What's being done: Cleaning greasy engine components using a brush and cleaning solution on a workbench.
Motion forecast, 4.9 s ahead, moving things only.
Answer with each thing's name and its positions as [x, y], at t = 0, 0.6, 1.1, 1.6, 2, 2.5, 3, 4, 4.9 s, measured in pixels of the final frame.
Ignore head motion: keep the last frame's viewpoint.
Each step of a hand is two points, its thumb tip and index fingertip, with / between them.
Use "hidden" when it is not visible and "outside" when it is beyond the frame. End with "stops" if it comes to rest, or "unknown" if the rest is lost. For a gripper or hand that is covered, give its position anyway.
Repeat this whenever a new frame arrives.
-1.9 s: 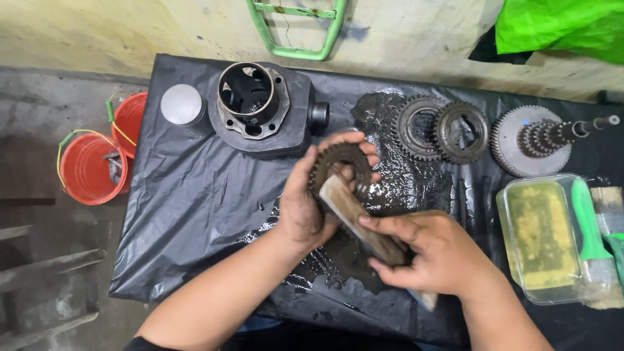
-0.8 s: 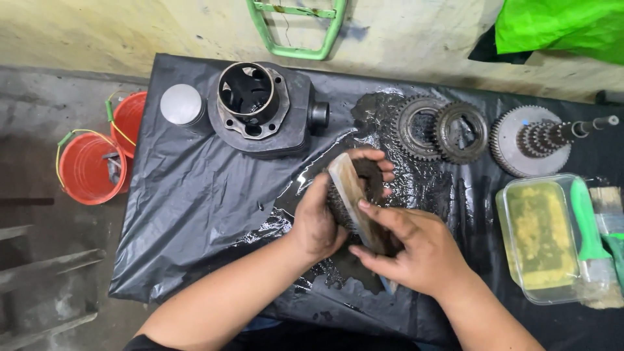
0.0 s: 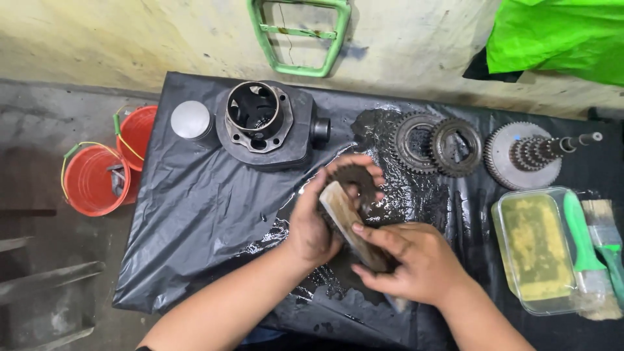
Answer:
small dark ring gear: [350, 195] [356, 204] [352, 197] [344, 191] [359, 205] [348, 193] [335, 187] [343, 195] [350, 200]
wire brush: [365, 245] [367, 237] [367, 239] [368, 250] [370, 239] [368, 248] [376, 255] [396, 213] [388, 202]
left hand: [322, 169]/[369, 161] [331, 174]/[378, 168] [327, 170]/[372, 162] [317, 163]/[366, 154] [332, 184]/[383, 170] [321, 165]/[370, 158] [306, 159]/[354, 149] [314, 160]/[364, 149] [322, 162]/[376, 161]
right hand: [353, 268]/[357, 229] [354, 264]/[364, 220] [356, 264]/[363, 222] [359, 273]/[358, 234] [358, 264]/[367, 224] [358, 274]/[360, 232] [365, 277]/[360, 234] [386, 240]/[408, 193] [389, 226]/[389, 190]

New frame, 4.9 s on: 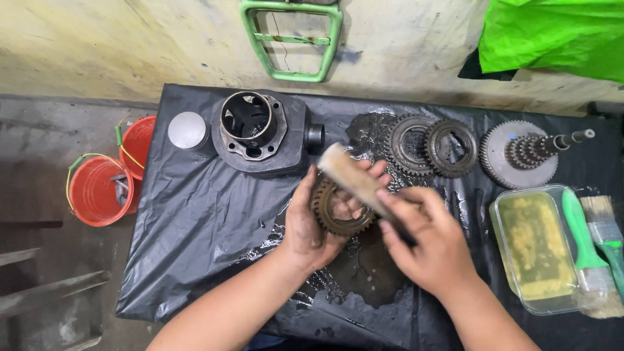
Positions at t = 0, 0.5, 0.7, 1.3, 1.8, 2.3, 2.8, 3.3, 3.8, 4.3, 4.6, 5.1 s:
small dark ring gear: [344, 204] [348, 203] [349, 205] [335, 202] [336, 201] [345, 212] [348, 210] [355, 208] [359, 209] [356, 207] [357, 208] [361, 209]
wire brush: [382, 205] [420, 182] [424, 181] [448, 182] [459, 193] [456, 212] [443, 223] stops
paintbrush with green and dark handle: [610, 248] [610, 248] [610, 248] [610, 248] [610, 248] [610, 248] [610, 248] [610, 248] [610, 248] [607, 244] [604, 244] outside
left hand: [314, 167]/[368, 165] [319, 166]/[371, 164] [319, 165]/[373, 164] [321, 172]/[354, 161] [311, 161]/[357, 155] [330, 170]/[371, 171] [342, 173]/[376, 176] [350, 174]/[385, 177] [352, 178]/[390, 180] [346, 172]/[386, 178] [348, 176]/[388, 180] [351, 178]/[390, 181]
right hand: [384, 229]/[383, 193] [413, 204]/[421, 172] [428, 200]/[432, 165] [452, 193]/[464, 155] [443, 204]/[471, 154] [457, 228]/[461, 183] [445, 238]/[448, 199] [445, 236]/[455, 197] [515, 236]/[530, 210] [607, 249]/[623, 241] [604, 250]/[616, 242] outside

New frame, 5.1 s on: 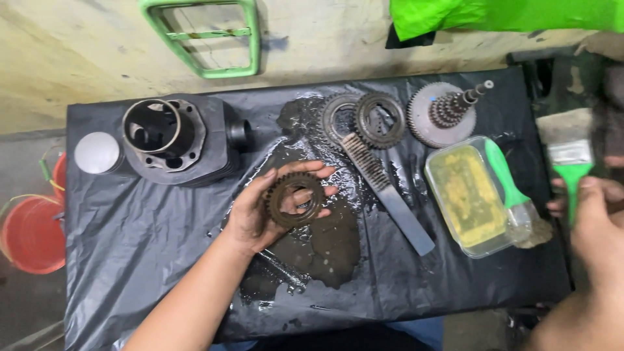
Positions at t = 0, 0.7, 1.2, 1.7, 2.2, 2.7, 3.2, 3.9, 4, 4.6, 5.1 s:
paintbrush with green and dark handle: [572, 174] [534, 175] [501, 166] [510, 163] [565, 164] [584, 172] [536, 168] [497, 172] [475, 182] [336, 213] [334, 199]
left hand: [275, 170]/[320, 165] [269, 168]/[319, 165] [273, 169]/[321, 165] [275, 168]/[322, 165] [279, 169]/[322, 166] [279, 171]/[321, 166] [279, 170]/[322, 167] [277, 169]/[320, 167] [274, 166]/[320, 167] [252, 157]/[319, 165] [250, 157]/[322, 163]
right hand: [590, 180]/[599, 158] [529, 181]/[524, 166] [492, 168]/[488, 161] [487, 163]/[489, 153] [555, 157]/[545, 157] [593, 173]/[588, 174] [532, 153]/[515, 175] [505, 164]/[502, 156] [476, 180]/[477, 163] [333, 220]/[324, 197] [331, 204]/[324, 187]

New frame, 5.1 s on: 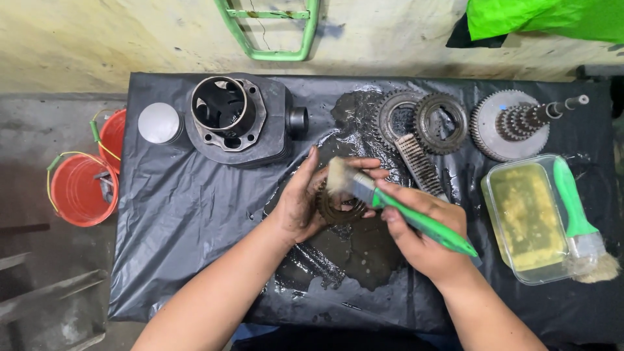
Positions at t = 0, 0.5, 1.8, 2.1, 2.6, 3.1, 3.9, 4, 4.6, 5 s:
small dark ring gear: [342, 197] [345, 195] [343, 193] [340, 188] [334, 181] stops
paintbrush with green and dark handle: [395, 205] [385, 221] [400, 208] [407, 215] [412, 219] [407, 218] [416, 208] [392, 225] [393, 225] [397, 219]
left hand: [309, 148]/[378, 163] [310, 147]/[377, 162] [312, 150]/[379, 160] [310, 152]/[369, 150] [307, 157]/[353, 142] [315, 160]/[356, 147] [314, 161]/[357, 143] [314, 162]/[359, 142] [312, 161]/[354, 139] [316, 165]/[354, 141]
right hand: [388, 208]/[384, 189] [376, 219]/[370, 204] [396, 207]/[382, 190] [403, 210]/[393, 198] [403, 219]/[398, 201] [396, 223]/[394, 205] [407, 208]/[405, 191] [385, 237]/[381, 214] [386, 223]/[381, 207] [386, 223]/[381, 209]

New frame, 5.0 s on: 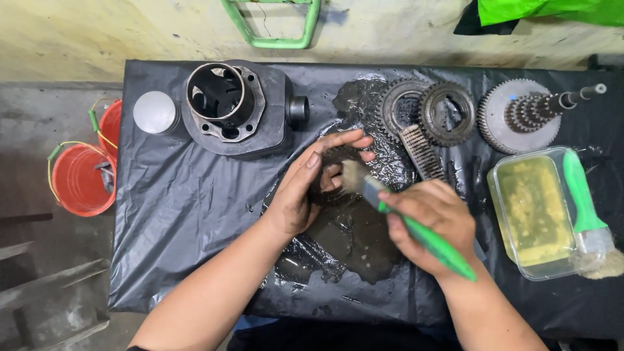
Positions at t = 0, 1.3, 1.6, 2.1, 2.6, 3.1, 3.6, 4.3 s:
paintbrush with green and dark handle: [400, 213] [388, 233] [398, 228] [380, 237] [394, 215] [383, 242] [396, 218] [418, 215]
left hand: [317, 156]/[356, 131] [313, 154]/[356, 132] [307, 150]/[359, 132] [296, 146]/[354, 129] [297, 145]/[354, 127] [294, 147]/[347, 125] [301, 150]/[356, 134] [305, 148]/[362, 138]
right hand: [388, 217]/[384, 203] [379, 238]/[366, 220] [389, 235]/[377, 215] [369, 245]/[358, 227] [383, 219]/[376, 201] [372, 251]/[361, 231] [386, 223]/[382, 204] [413, 228]/[412, 201]

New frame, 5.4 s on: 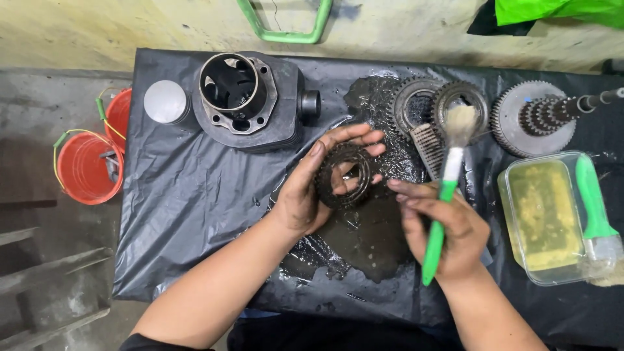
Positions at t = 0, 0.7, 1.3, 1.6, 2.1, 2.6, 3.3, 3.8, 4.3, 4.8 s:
small dark ring gear: [345, 175] [384, 179] [399, 181] [381, 162] [376, 155] [372, 141] [396, 174] [443, 172] [453, 181] [437, 186]
paintbrush with green and dark handle: [447, 191] [449, 186] [480, 162] [497, 181] [461, 182] [458, 190] [462, 161] [510, 155] [511, 152] [506, 146]
left hand: [323, 143]/[366, 128] [366, 173]/[381, 141] [370, 173]/[380, 158] [360, 163]/[363, 144] [359, 162]/[367, 146] [346, 150]/[346, 132] [366, 173]/[376, 152] [362, 167]/[374, 136] [362, 165]/[374, 141] [341, 153]/[370, 134]
right hand: [405, 208]/[412, 207] [399, 204]/[422, 208] [462, 179]/[465, 166] [516, 206]/[514, 167] [471, 187]/[456, 170] [462, 197]/[447, 187] [430, 180]/[458, 165] [473, 167]/[501, 162] [488, 156]/[496, 153] [494, 152]/[491, 141]

